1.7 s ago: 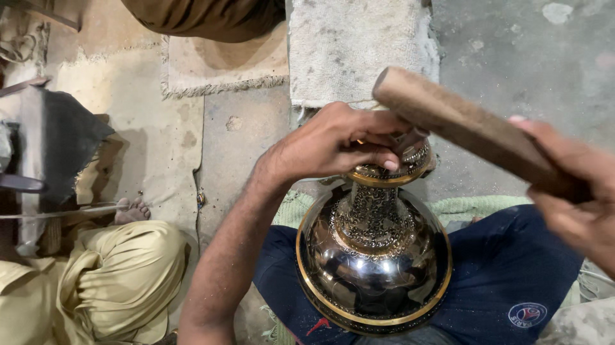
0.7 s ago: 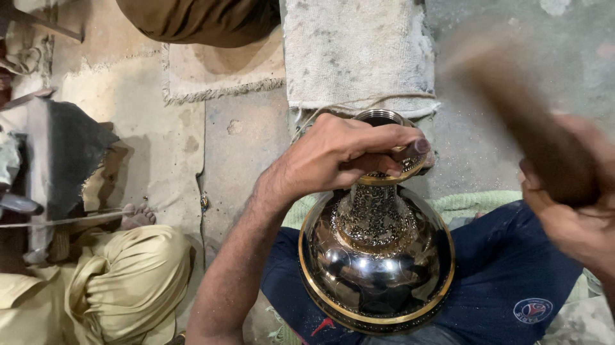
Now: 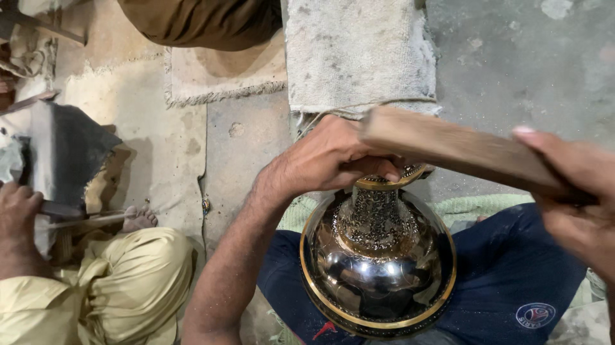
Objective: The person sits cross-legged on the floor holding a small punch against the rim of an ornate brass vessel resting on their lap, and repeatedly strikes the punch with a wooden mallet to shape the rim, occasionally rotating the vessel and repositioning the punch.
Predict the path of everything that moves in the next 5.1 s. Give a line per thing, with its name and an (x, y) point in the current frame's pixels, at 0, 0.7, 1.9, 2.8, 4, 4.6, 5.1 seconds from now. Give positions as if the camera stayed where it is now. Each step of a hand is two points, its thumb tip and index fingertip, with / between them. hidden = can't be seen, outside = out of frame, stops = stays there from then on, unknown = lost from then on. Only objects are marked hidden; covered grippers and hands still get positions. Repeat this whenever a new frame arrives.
wooden mallet stick: (476, 153) (564, 100) (500, 133) (482, 150) (525, 113) (502, 139) (593, 120)
small metal punch: (416, 149) (419, 143) (424, 150) (429, 156) (436, 150) stops
left hand: (389, 174)/(401, 164) (404, 166)/(427, 130) (406, 162)/(430, 136) (409, 170)/(433, 146) (417, 155)/(448, 140) (413, 154)/(435, 138) (423, 170)/(447, 138)
right hand: (523, 184)/(527, 144) (531, 173)/(547, 148) (533, 195)/(528, 141) (528, 183)/(533, 160) (525, 179)/(541, 136) (525, 178)/(527, 165) (528, 170)/(538, 165)

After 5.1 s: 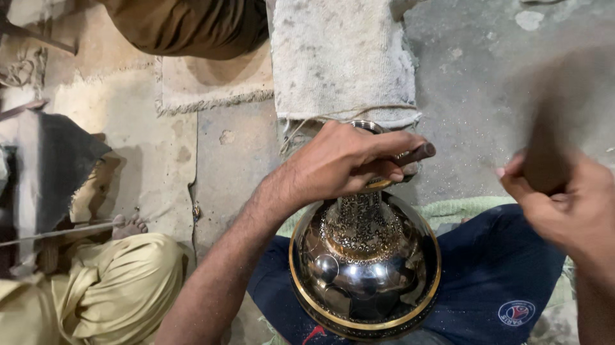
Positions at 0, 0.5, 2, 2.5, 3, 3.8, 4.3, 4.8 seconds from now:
wooden mallet stick: (555, 125) (549, 145) (577, 103) (498, 135) (568, 106) (558, 104) (532, 106) (528, 109)
small metal punch: (413, 155) (419, 155) (435, 140) (435, 143) (436, 145) (431, 144) (430, 135) (365, 123)
left hand: (402, 174)/(423, 143) (404, 174)/(423, 147) (426, 162)/(444, 125) (430, 164)/(453, 126) (423, 165)/(445, 131) (420, 165)/(443, 132) (424, 159)/(440, 125) (380, 148)/(391, 106)
right hand: (500, 172)/(509, 167) (529, 178)/(534, 166) (513, 178)/(545, 139) (513, 182)/(532, 155) (507, 181)/(529, 134) (507, 170)/(526, 133) (501, 176)/(522, 139) (505, 171)/(522, 131)

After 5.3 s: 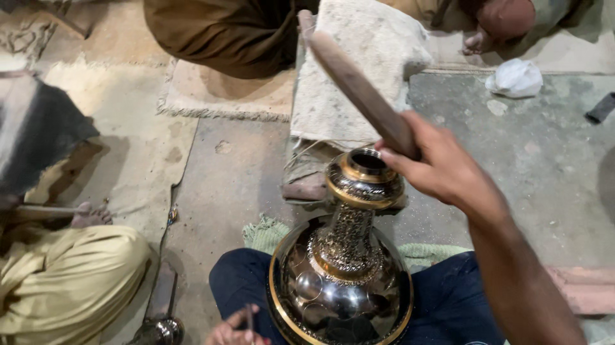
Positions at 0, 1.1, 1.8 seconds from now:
wooden mallet stick: (365, 98) (342, 113) (523, 223)
small metal punch: (250, 321) hidden (392, 166)
right hand: (383, 157)/(385, 133) (359, 166)/(365, 138) (492, 256)/(507, 223)

